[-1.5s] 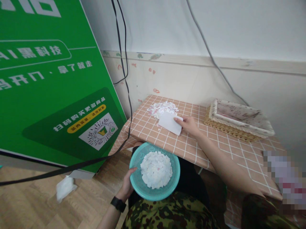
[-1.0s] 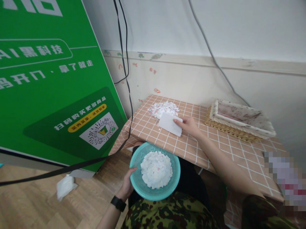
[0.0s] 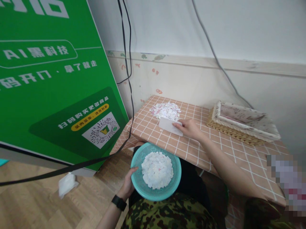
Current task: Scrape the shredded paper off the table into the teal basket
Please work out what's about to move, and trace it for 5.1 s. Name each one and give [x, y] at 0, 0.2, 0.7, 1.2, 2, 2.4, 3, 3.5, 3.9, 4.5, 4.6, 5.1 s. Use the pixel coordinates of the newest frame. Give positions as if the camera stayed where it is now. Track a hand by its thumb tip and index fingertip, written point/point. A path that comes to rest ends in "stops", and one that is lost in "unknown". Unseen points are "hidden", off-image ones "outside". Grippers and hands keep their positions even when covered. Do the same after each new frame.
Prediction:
white plastic scraper: [171, 126] [172, 128] [170, 126] [171, 123] [165, 126] [166, 125] [168, 120] [165, 118] [167, 117] [167, 122] [170, 124] [169, 123]
right hand: [175, 124]/[180, 130] [177, 124]/[183, 130] [175, 127]/[173, 127] [175, 124]/[173, 123] [173, 130]/[168, 128] [174, 130]/[169, 127] [171, 121]/[170, 121] [169, 116]/[172, 121] [171, 115]/[174, 120] [171, 121]/[174, 125] [174, 122]/[175, 126] [173, 122]/[176, 128]

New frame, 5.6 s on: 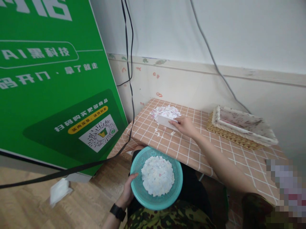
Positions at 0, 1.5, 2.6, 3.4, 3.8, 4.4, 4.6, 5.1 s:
white plastic scraper: [168, 123] [173, 130] [179, 148] [184, 140] [180, 135] [190, 138] [192, 130] [193, 123]
small clump of shredded paper: [163, 134] [163, 134] [173, 135] [172, 137] [172, 137] [179, 128] [182, 133] [182, 133]
right hand: [171, 122]/[176, 128] [178, 130]/[178, 133] [187, 161]/[182, 154] [190, 140]/[191, 147] [185, 135]/[188, 144] [195, 138]/[196, 145] [198, 131]/[199, 137] [198, 122]/[204, 129]

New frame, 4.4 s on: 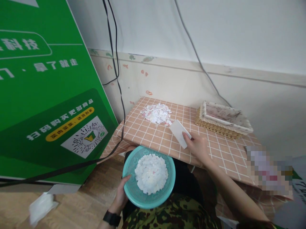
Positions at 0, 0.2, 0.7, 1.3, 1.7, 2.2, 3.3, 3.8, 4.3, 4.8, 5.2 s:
white plastic scraper: [180, 134] [182, 125] [182, 119] [183, 119] [181, 118] [182, 119] [185, 120] [190, 127] [189, 127] [189, 126] [191, 129]
small clump of shredded paper: [170, 125] [173, 130] stops
right hand: [185, 134]/[186, 140] [187, 126]/[189, 131] [187, 118]/[192, 124] [188, 120]/[189, 123] [186, 121]/[183, 120] [187, 119]/[187, 121] [190, 122]/[193, 126] [198, 128]/[198, 132] unknown

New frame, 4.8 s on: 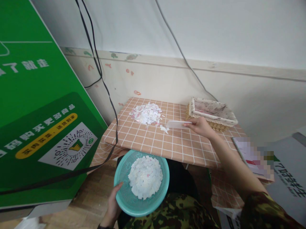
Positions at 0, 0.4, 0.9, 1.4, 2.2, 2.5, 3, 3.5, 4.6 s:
teal plastic basket: [142, 183] [142, 183] [142, 183] [142, 183] [142, 183] [142, 182] [142, 182] [141, 183] [153, 182]
white plastic scraper: [178, 125] [180, 128] [178, 123] [175, 125] [170, 123] [168, 123] [163, 121] [159, 123] [178, 137]
small clump of shredded paper: [164, 129] [164, 129] [164, 129] [163, 131] [163, 133] [163, 133] [163, 133] [163, 133] [162, 136]
left hand: [123, 183]/[126, 181] [123, 183]/[126, 180] [123, 183]/[126, 181] [123, 183]/[126, 181] [123, 183]/[126, 180] [123, 183]/[126, 180] [123, 183]/[126, 181] [123, 183]/[127, 180] [133, 181]/[136, 177]
right hand: [184, 125]/[187, 128] [187, 127]/[191, 131] [184, 124]/[187, 128] [181, 125]/[183, 129] [176, 122]/[178, 127] [173, 122]/[175, 127] [168, 120]/[170, 123] [163, 120]/[168, 123] [186, 141]/[182, 139]

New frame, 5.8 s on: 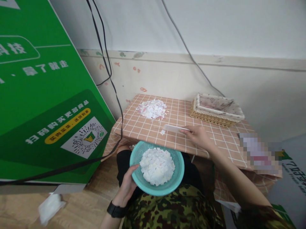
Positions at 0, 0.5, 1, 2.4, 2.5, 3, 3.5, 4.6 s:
teal plastic basket: [157, 168] [156, 169] [155, 169] [152, 168] stops
white plastic scraper: [176, 129] [175, 132] [170, 142] [180, 120] [179, 118] [170, 122] [158, 118] [158, 130]
small clump of shredded paper: [163, 132] [164, 134] [159, 142] hidden hidden hidden hidden hidden
left hand: [138, 165]/[142, 163] [137, 166]/[141, 162] [136, 165]/[139, 162] stops
right hand: [183, 130]/[181, 132] [182, 134]/[179, 135] [177, 145]/[172, 143] [184, 122]/[184, 124] [184, 119]/[184, 123] [175, 121]/[175, 124] [162, 117]/[163, 120] [164, 138]/[159, 132]

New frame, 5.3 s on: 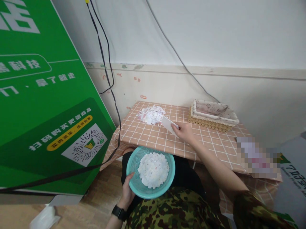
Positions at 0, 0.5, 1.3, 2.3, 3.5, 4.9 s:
white plastic scraper: [170, 125] [168, 122] [168, 121] [167, 123] [163, 120] [166, 124]
right hand: [174, 124]/[173, 127] [172, 123]/[170, 123] [171, 119]/[172, 123] [169, 117]/[175, 122] [166, 119]/[167, 123] [168, 121]/[172, 125]

